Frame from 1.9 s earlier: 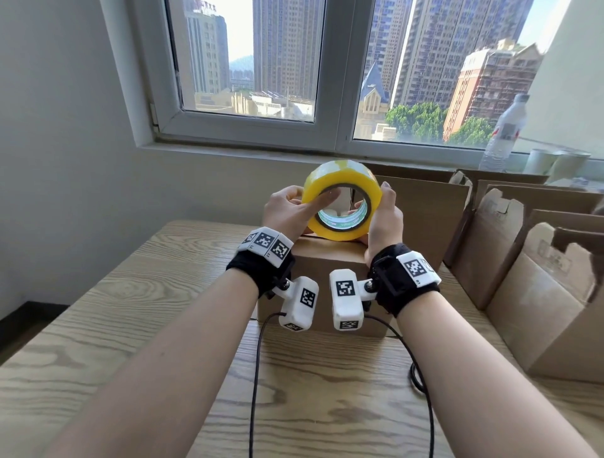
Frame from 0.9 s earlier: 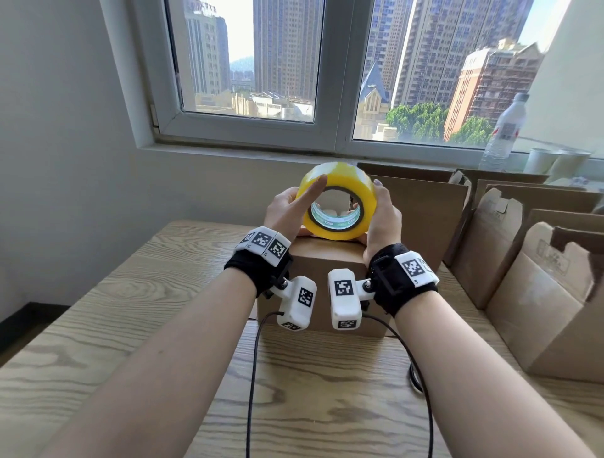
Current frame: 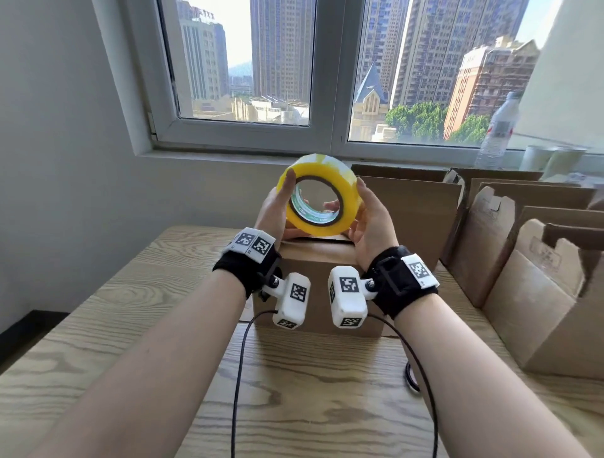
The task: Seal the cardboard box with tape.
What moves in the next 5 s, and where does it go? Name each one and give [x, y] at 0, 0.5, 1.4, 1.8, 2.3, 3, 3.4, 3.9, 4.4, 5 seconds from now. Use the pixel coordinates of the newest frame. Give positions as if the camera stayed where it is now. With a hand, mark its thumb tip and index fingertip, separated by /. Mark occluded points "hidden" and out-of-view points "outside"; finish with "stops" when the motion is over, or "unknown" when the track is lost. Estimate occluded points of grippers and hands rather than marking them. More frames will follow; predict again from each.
yellow tape roll: [319, 195] [325, 207] [327, 208] [322, 208] [321, 205] stops
left hand: [295, 170]/[312, 185] [322, 185]/[314, 176] [317, 184]/[313, 194] [322, 190]/[303, 175] [307, 169]/[306, 187] [307, 177]/[299, 185] [309, 175]/[316, 193] [342, 205]/[307, 176] [339, 197]/[303, 173] [335, 190]/[312, 184]
right hand: [352, 183]/[339, 190] [348, 182]/[333, 196] [350, 182]/[334, 194] [345, 181]/[331, 202] [338, 196]/[329, 197] [331, 197]/[323, 200] [336, 205]/[327, 192] [335, 197]/[328, 201] stops

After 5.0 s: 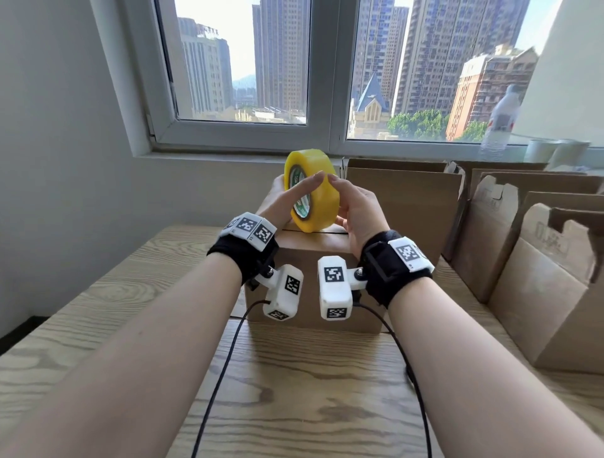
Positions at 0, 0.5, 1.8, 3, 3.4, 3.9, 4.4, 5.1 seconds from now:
yellow tape roll: [311, 191] [312, 191] [320, 186] [333, 189] [325, 189] [322, 189] [329, 191] [328, 189]
left hand: [327, 175]/[306, 174] [323, 172]/[314, 175] [339, 186]/[302, 179] [321, 180]/[315, 194] [319, 177]/[310, 193] [323, 177]/[311, 198] [320, 193]/[312, 200] [329, 183]/[315, 197]
right hand: [327, 179]/[319, 187] [323, 176]/[330, 207] [332, 181]/[322, 190] [352, 178]/[344, 189] [332, 183]/[326, 189] [330, 184]/[324, 188] [341, 183]/[336, 185] [346, 178]/[338, 183]

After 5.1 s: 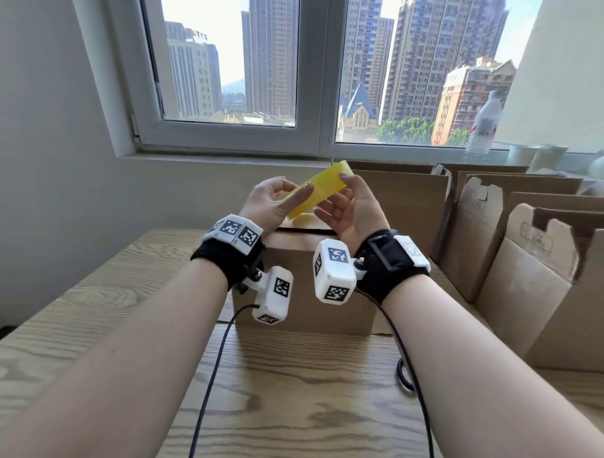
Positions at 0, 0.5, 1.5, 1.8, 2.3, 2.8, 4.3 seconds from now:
left hand: [318, 182]/[304, 197] [312, 180]/[301, 203] [320, 185]/[304, 203] [319, 180]/[303, 199] [321, 186]/[308, 197] [324, 189]/[314, 197] [308, 169]/[305, 202]
right hand: [335, 177]/[327, 183] [313, 194]/[313, 190] [325, 178]/[321, 183] [326, 179]/[321, 182] [321, 180]/[320, 184] [346, 168]/[330, 180] [332, 162]/[351, 183]

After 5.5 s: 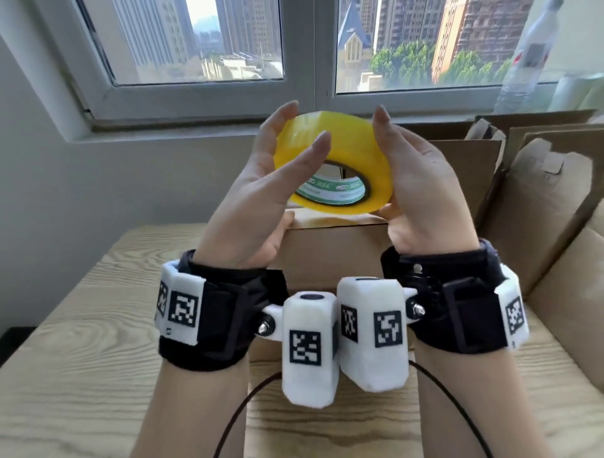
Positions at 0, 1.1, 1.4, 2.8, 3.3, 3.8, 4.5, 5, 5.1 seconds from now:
yellow tape roll: [333, 162] [326, 191] [328, 200] [359, 217] [357, 232] [362, 232] [354, 241] [359, 249] [358, 253]
left hand: [327, 145]/[305, 111] [294, 155]/[302, 144] [303, 165]/[293, 138] [393, 221]/[346, 163] [375, 226]/[352, 190] [410, 231]/[346, 154] [313, 186]/[321, 171] [323, 201]/[336, 174] [320, 203]/[342, 175]
right hand: [369, 116]/[356, 132] [330, 159]/[325, 172] [314, 152]/[325, 169] [360, 169]/[350, 185] [366, 190]/[354, 223] [371, 174]/[353, 207] [362, 191]/[349, 209] [372, 208]/[352, 228] [374, 220]/[353, 240]

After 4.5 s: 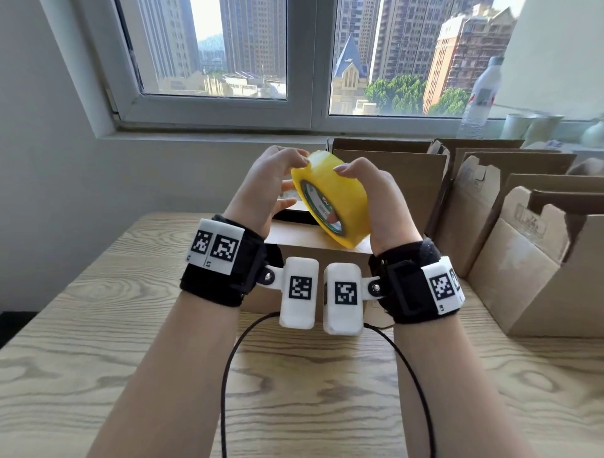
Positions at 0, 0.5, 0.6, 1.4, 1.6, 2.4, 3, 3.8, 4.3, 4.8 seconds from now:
left hand: [307, 163]/[313, 158] [312, 170]/[322, 159] [311, 171]/[325, 159] [316, 166]/[320, 165] [310, 159]/[315, 164] [315, 168]/[323, 167] [324, 165]/[326, 179] [318, 160]/[323, 177] [324, 159]/[326, 178] [313, 164]/[319, 182]
right hand: [335, 167]/[327, 177] [339, 174]/[328, 183] [340, 179]/[328, 188] [342, 151]/[341, 153] [334, 144]/[334, 149] [344, 153]/[327, 150] [343, 150]/[327, 149] [340, 149]/[317, 159] [336, 148]/[315, 160] [337, 148]/[326, 165]

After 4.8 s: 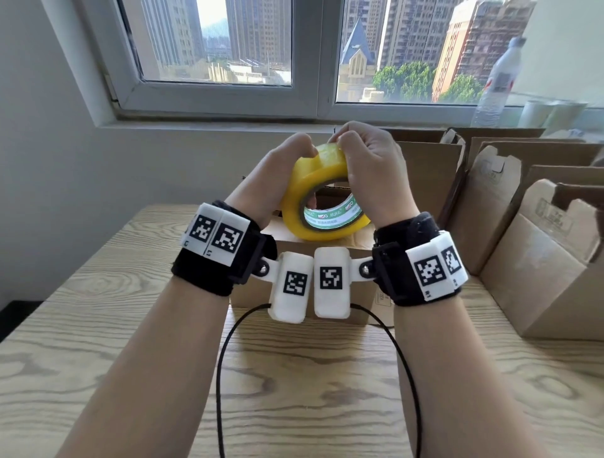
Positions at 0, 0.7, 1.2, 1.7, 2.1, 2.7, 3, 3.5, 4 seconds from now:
yellow tape roll: [327, 193] [323, 192] [324, 193] [322, 194] [321, 199] [326, 194] [329, 196] [329, 195] [341, 193]
left hand: [320, 154]/[325, 174] [319, 142]/[311, 175] [316, 142]/[317, 172] [317, 145]/[314, 179] [307, 142]/[302, 170] [312, 141]/[318, 170] [313, 139]/[312, 173] [309, 136]/[308, 175] [311, 205]/[315, 172]
right hand: [346, 136]/[333, 155] [338, 136]/[339, 161] [340, 140]/[341, 163] [338, 140]/[342, 164] [338, 144]/[337, 166] [317, 138]/[331, 161] [321, 140]/[328, 161] [336, 139]/[333, 158] [342, 136]/[344, 153]

